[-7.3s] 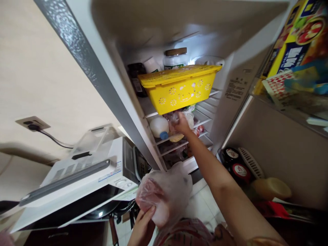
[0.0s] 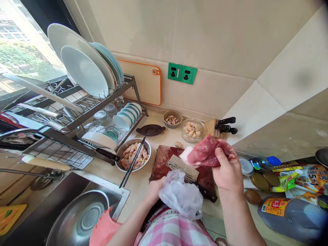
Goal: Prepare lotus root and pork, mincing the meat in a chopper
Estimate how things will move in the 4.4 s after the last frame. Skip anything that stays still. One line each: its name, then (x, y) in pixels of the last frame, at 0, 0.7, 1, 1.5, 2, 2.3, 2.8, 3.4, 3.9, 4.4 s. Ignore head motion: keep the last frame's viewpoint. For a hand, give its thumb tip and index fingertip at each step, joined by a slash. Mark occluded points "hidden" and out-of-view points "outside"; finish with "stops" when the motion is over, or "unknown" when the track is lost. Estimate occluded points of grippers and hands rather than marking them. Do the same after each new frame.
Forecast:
slab of raw pork with white fat: (205, 152) (204, 156) (160, 191) outside outside outside outside outside outside outside
right hand: (219, 149)/(220, 143) (211, 150)/(208, 147) (170, 167)/(166, 164) outside outside outside outside outside outside outside

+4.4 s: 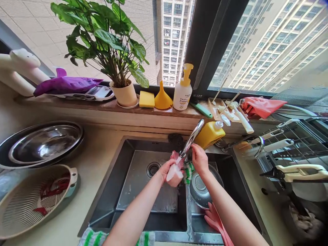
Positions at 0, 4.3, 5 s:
slab of raw pork with white fat: (175, 171) outside outside
left hand: (178, 162)/(181, 160) outside outside
right hand: (191, 150)/(189, 146) outside unknown

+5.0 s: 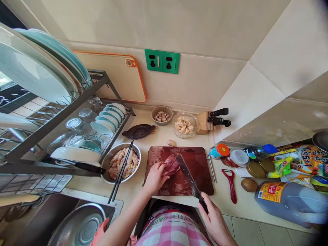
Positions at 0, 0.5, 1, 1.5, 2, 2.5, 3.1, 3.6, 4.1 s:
slab of raw pork with white fat: (168, 167) (168, 166) (159, 173) (161, 175) (159, 177) stops
black-handled kitchen knife: (190, 179) (184, 177) (164, 153) (166, 149) (177, 175) (183, 180) (208, 175) (188, 163) (198, 176)
small chunk of lean pork: hidden hidden hidden hidden (174, 160) (174, 160) (185, 167) stops
left hand: (167, 176)/(168, 166) (170, 173)/(172, 165) (168, 171)/(170, 165) (168, 175)/(169, 168) (165, 175)/(170, 169) (162, 169)/(165, 164) (186, 171)/(182, 162) (188, 171)/(190, 166) (187, 170)/(188, 165)
right hand: (200, 203)/(198, 193) (201, 197)/(195, 190) (173, 168)/(172, 165) (173, 161)/(173, 159) (187, 194)/(184, 191) (196, 202)/(193, 199) (218, 199)/(214, 192) (201, 179)/(199, 177) (215, 192)/(211, 191)

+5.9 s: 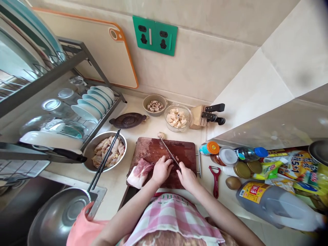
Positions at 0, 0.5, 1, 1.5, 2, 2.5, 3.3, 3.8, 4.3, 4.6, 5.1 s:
black-handled kitchen knife: (171, 154) (169, 152) (167, 151) (180, 163) (175, 160) (176, 155) (165, 154) (162, 155) (161, 156) (175, 152) (171, 147)
left hand: (171, 165)/(173, 162) (171, 164)/(173, 166) (172, 167)/(173, 166) (171, 165)/(172, 165) (170, 165)/(171, 166) (170, 170)/(171, 167) (169, 170)/(172, 167) (169, 170)/(172, 168) (169, 170)/(172, 168) (171, 170)/(172, 169) (176, 160)/(177, 159)
right hand: (179, 172)/(179, 170) (177, 171)/(177, 167) (175, 168)/(175, 163) (190, 183)/(188, 181) (185, 176)/(184, 174) (184, 173)/(183, 171) (174, 171)/(173, 169) (175, 170)/(174, 168) (175, 174)/(173, 171) (185, 167)/(185, 165) (179, 160)/(179, 159)

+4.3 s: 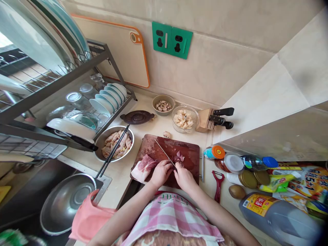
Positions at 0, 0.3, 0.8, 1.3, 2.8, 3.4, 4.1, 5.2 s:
black-handled kitchen knife: (166, 154) (180, 151) (176, 146) (179, 155) (167, 150) (165, 150) (179, 162) (180, 163)
small chunk of lean pork: (172, 166) (172, 164) (178, 159) (175, 161) (171, 166) (170, 166) (174, 161) (173, 161)
left hand: (172, 168)/(175, 167) (174, 169)/(175, 167) (180, 160)/(181, 159) (177, 160)/(179, 162) (171, 166)/(174, 166) (170, 165)/(172, 166) (174, 163)/(177, 160) (173, 161)/(175, 160)
right hand: (178, 172)/(176, 170) (189, 167)/(188, 166) (183, 160)/(183, 159) (188, 171)/(187, 170) (175, 166)/(175, 164) (173, 165)/(173, 163) (190, 178)/(188, 176) (190, 178)/(188, 176)

